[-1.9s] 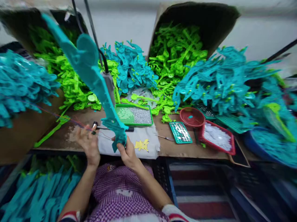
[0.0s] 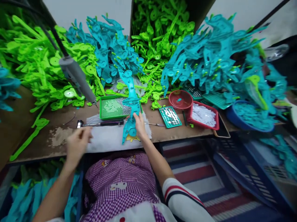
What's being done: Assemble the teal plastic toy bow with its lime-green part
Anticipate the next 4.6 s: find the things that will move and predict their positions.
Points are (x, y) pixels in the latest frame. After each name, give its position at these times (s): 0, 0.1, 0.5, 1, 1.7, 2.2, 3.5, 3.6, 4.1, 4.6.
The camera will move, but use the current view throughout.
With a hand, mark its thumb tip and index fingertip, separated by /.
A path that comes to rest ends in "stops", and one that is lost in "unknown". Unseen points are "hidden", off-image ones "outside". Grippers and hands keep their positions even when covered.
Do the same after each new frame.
teal plastic toy bow half: hidden hidden (126, 101) (132, 102) (133, 100) stops
left hand: (94, 128)/(95, 126) (119, 135)/(115, 124) (134, 128)/(129, 119) (136, 131)/(131, 120) (136, 127)/(132, 117) stops

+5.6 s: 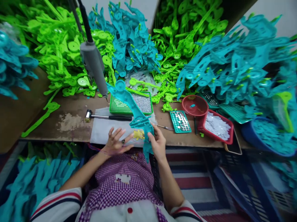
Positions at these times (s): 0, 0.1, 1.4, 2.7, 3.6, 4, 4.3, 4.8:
teal plastic toy bow half: (141, 121) (142, 122) (124, 128) stops
thin red wire: (119, 142) (97, 148) (122, 139) (120, 139) (105, 137) (126, 139) (148, 153) (107, 150)
left hand: (130, 143)/(130, 135) (127, 149)/(127, 138) (127, 137)/(126, 136) (132, 139)/(130, 138) (120, 147)/(124, 147) (86, 134)/(95, 136) (79, 135)/(85, 141) (123, 148)/(128, 146)
right hand: (147, 130)/(147, 122) (150, 132)/(150, 124) (129, 139)/(127, 137) (132, 139)/(129, 138) (108, 132)/(106, 138) (178, 110)/(160, 117) (202, 140)/(191, 145) (127, 156)/(126, 149)

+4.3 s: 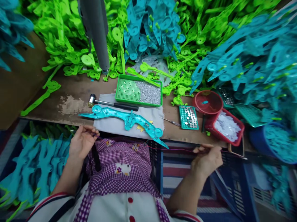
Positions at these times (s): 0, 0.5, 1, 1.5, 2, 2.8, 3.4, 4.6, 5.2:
thin red wire: (155, 148) (112, 140) (129, 143) (128, 141) (127, 138) (130, 125) hidden hidden hidden
left hand: (83, 121)/(89, 129) (128, 140)/(133, 137) (122, 151)/(126, 137) (128, 152)/(134, 150) (124, 139)/(123, 139) (125, 117)/(121, 120) (128, 121)/(127, 125) (125, 122)/(127, 122) (127, 120)/(126, 121)
right hand: (215, 140)/(200, 143) (134, 149)/(133, 141) (146, 140)/(146, 144) (128, 156)/(126, 144) (132, 142)/(130, 144) (140, 126)/(139, 127) (137, 126)/(137, 130) (133, 123)/(132, 124) (133, 123)/(132, 123)

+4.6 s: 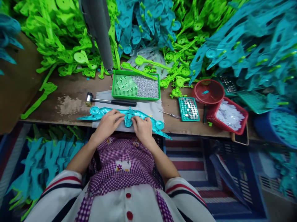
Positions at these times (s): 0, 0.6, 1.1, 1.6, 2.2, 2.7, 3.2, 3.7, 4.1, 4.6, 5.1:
thin red wire: hidden hidden (124, 111) (124, 112) (121, 115) (120, 116) (120, 116) (121, 114) (117, 114) (113, 114) (113, 111)
left hand: (123, 118)/(125, 118) (125, 116)/(125, 117) (120, 115)/(118, 116) (117, 113)/(116, 115) (117, 115)/(116, 115) (112, 113)/(112, 114) (112, 114)/(111, 115) (109, 110)/(108, 111) (123, 114)/(124, 115) (92, 108)/(89, 109) (95, 108)/(93, 109)
right hand: (132, 119)/(131, 120) (132, 119)/(131, 119) (132, 117)/(128, 115) (132, 120)/(130, 118) (131, 118)/(131, 119) (131, 117)/(131, 119) (132, 116)/(130, 118) (152, 98)/(148, 101) (133, 131)/(132, 122) (145, 132)/(141, 125) (143, 108)/(133, 99)

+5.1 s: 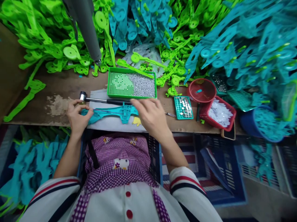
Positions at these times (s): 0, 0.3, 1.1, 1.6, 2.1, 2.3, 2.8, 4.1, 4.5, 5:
teal plastic toy bow half: (126, 112) (125, 112) (137, 115) (134, 116) (133, 113) (134, 113) (136, 115) (132, 114) (126, 113) (116, 110)
lime-green plastic bow limb: (25, 101) (25, 101) (25, 101) (25, 101) (25, 101) (25, 101) (25, 101) (25, 101) (37, 107) (47, 108)
thin red wire: (109, 112) (71, 109) (89, 110) (90, 118) (94, 113) (93, 114) (93, 112) hidden hidden hidden
left hand: (90, 109)/(88, 110) (54, 109)/(50, 113) (68, 102)/(63, 104) (78, 109)/(74, 109) (80, 117)/(83, 115) (79, 118)/(82, 118) (78, 114)/(79, 116) (67, 102)/(68, 97) (42, 106)/(44, 100) (51, 112)/(59, 104)
right hand: (140, 109)/(130, 99) (133, 107)/(129, 102) (144, 116)/(141, 111) (94, 119)/(94, 120) (104, 108)/(105, 110) (106, 109)/(107, 111) (108, 114)/(111, 115) (112, 123)/(108, 124) (103, 122)/(101, 124) (98, 120)/(91, 114)

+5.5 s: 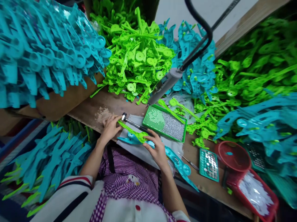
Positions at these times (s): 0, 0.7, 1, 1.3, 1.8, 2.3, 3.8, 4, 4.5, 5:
lime-green plastic bow limb: (133, 131) (140, 129) (131, 120) (123, 125) (126, 125) (124, 126) (120, 132) (120, 131) (120, 132) (115, 123)
left hand: (119, 124)/(120, 114) (113, 125)/(113, 123) (111, 141)/(111, 144) (114, 151)/(112, 154) (121, 145)/(120, 147) (119, 140)/(120, 141) (114, 121)/(116, 120) stops
right hand: (142, 143)/(142, 138) (152, 142)/(150, 141) (141, 130)/(140, 130) (129, 139)/(129, 136) (131, 140)/(128, 134) (122, 141)/(118, 134) (117, 121)/(117, 122) (117, 121)/(117, 122) (118, 122)/(118, 123) (116, 126)/(115, 125)

